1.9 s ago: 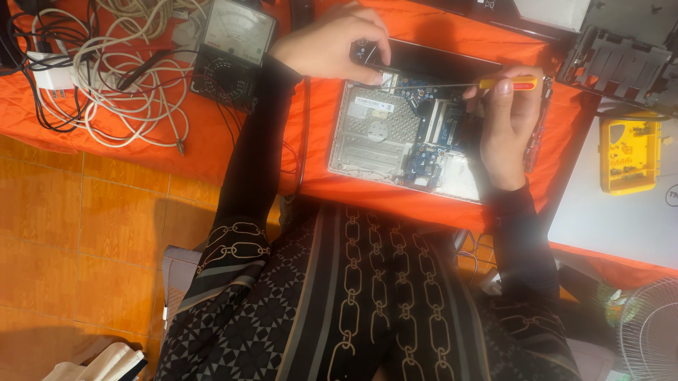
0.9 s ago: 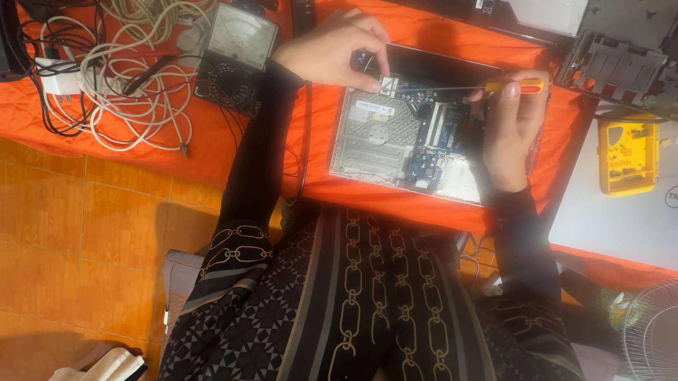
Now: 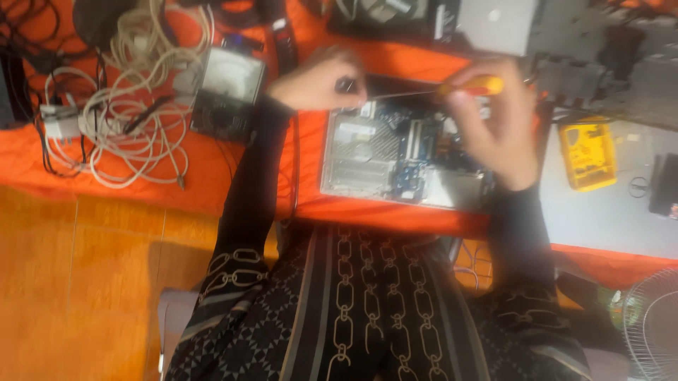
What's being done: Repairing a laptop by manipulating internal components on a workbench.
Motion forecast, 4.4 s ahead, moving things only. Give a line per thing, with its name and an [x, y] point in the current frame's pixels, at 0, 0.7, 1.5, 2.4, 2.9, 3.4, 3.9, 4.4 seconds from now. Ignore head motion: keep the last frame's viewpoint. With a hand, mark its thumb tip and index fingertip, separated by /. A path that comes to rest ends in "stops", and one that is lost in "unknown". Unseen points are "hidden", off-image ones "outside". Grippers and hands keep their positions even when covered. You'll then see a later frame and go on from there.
yellow and red screwdriver: [447, 90] [406, 74] [412, 82] [404, 81] [407, 82] [402, 84] [399, 87] [378, 89]
right hand: [456, 88]/[466, 83] [422, 86]/[421, 69] [418, 82]/[423, 69] [408, 86]/[414, 71] [408, 88]/[414, 71] [405, 88]/[412, 74] [398, 94]/[408, 79] [374, 105]/[375, 79]

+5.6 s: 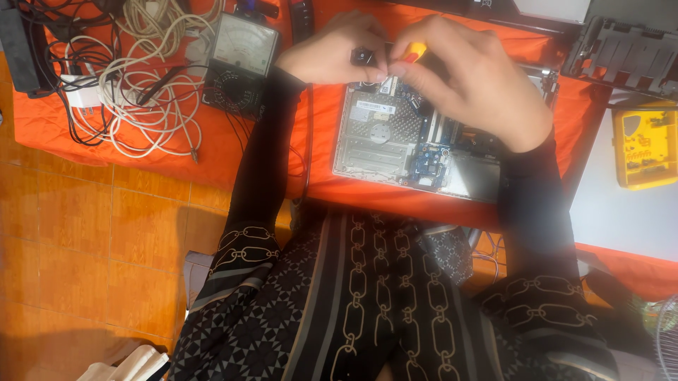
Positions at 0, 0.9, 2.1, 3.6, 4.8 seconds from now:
yellow and red screwdriver: [408, 58] [421, 48] [434, 34] [435, 36] [414, 54]
right hand: [401, 73]/[407, 57] [420, 52]/[433, 38] [452, 25]/[453, 23] [447, 24]/[453, 28] [397, 79]/[416, 50]

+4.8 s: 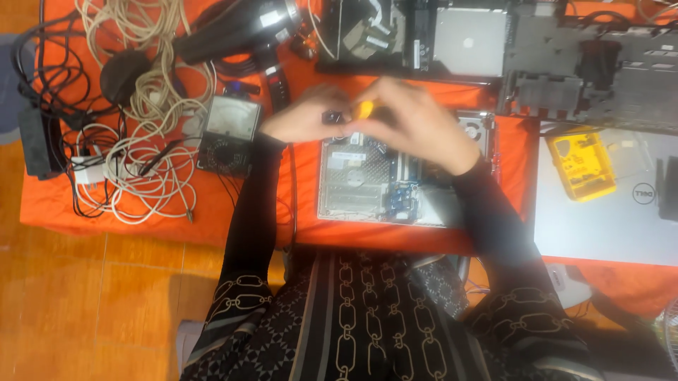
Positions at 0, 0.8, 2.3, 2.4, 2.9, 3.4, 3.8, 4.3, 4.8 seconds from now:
yellow and red screwdriver: [361, 112] [358, 137] hidden hidden [350, 134] [346, 136] [360, 132] stops
left hand: [349, 135]/[348, 123] [345, 135]/[348, 111] [349, 131]/[342, 121] [350, 132]/[346, 120] [353, 130]/[349, 109] [350, 131]/[340, 115] [354, 135]/[355, 116] [355, 132]/[360, 111] [354, 136]/[353, 118]
right hand: [352, 131]/[363, 109] [362, 149]/[343, 123] [357, 150]/[331, 130] [363, 151]/[336, 132] [351, 146]/[337, 124] [356, 142]/[333, 122] [360, 134]/[338, 111] [360, 133]/[348, 112] [363, 135]/[352, 117]

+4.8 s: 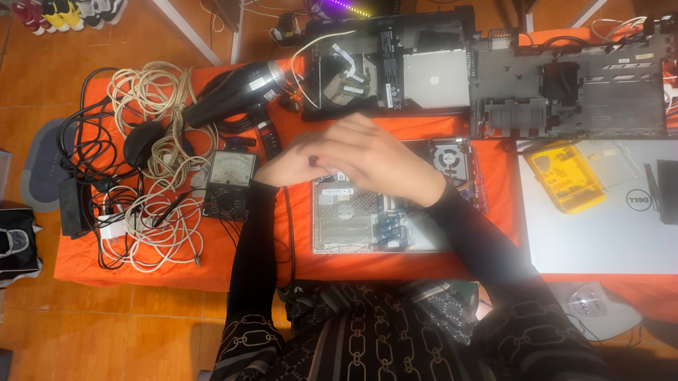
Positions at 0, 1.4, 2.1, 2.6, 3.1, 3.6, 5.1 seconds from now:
right hand: [321, 167]/[307, 153] [317, 167]/[299, 160] [319, 172]/[302, 163] [319, 172]/[298, 160] [324, 176]/[300, 166] [321, 166]/[302, 155] [317, 173]/[298, 162]

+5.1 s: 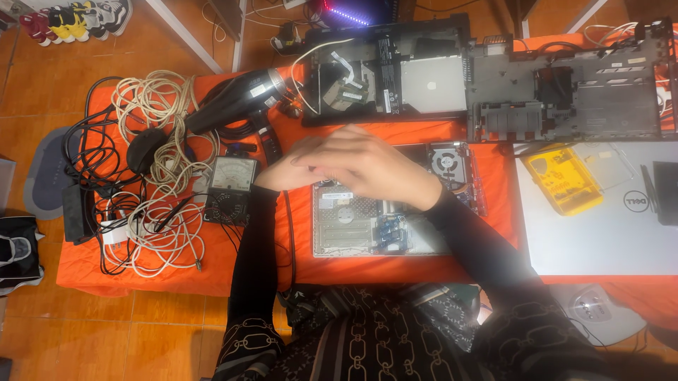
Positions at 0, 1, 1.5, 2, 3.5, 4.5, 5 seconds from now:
yellow and red screwdriver: hidden hidden hidden hidden [410, 96] [445, 94] [449, 96]
left hand: [333, 171]/[329, 157] [332, 169]/[330, 154] [334, 170]/[328, 156] [335, 174]/[326, 162] [345, 187]/[341, 175] [345, 189]/[335, 176] [346, 190]/[335, 179]
right hand: [317, 176]/[299, 165] [319, 175]/[302, 164] [320, 176]/[300, 164] [327, 167]/[310, 165] [419, 97]/[418, 66] [457, 96]/[472, 63] [458, 95]/[472, 64]

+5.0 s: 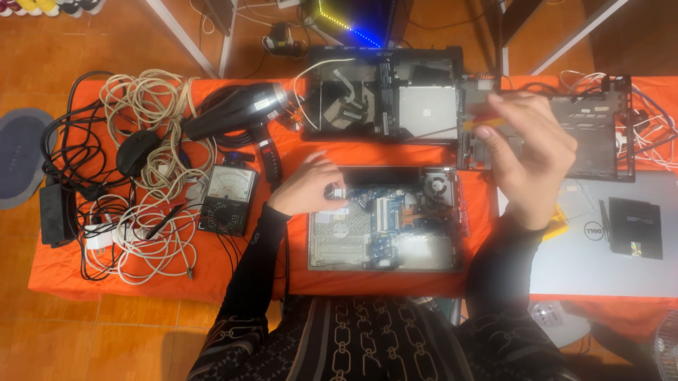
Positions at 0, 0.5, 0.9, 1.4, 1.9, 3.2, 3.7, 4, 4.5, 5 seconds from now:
yellow and red screwdriver: [466, 125] [462, 129] [464, 136] [450, 139] [461, 133] [504, 119] [543, 175] [564, 204] [503, 224] [495, 230]
right hand: [474, 124]/[491, 98] [477, 127]/[485, 104] [478, 134]/[485, 112] [456, 137]/[469, 110] [477, 131]/[481, 107] [537, 138]/[544, 116] [580, 186]/[585, 172] [588, 206]/[600, 195] [512, 230]/[523, 231] [496, 232]/[509, 244]

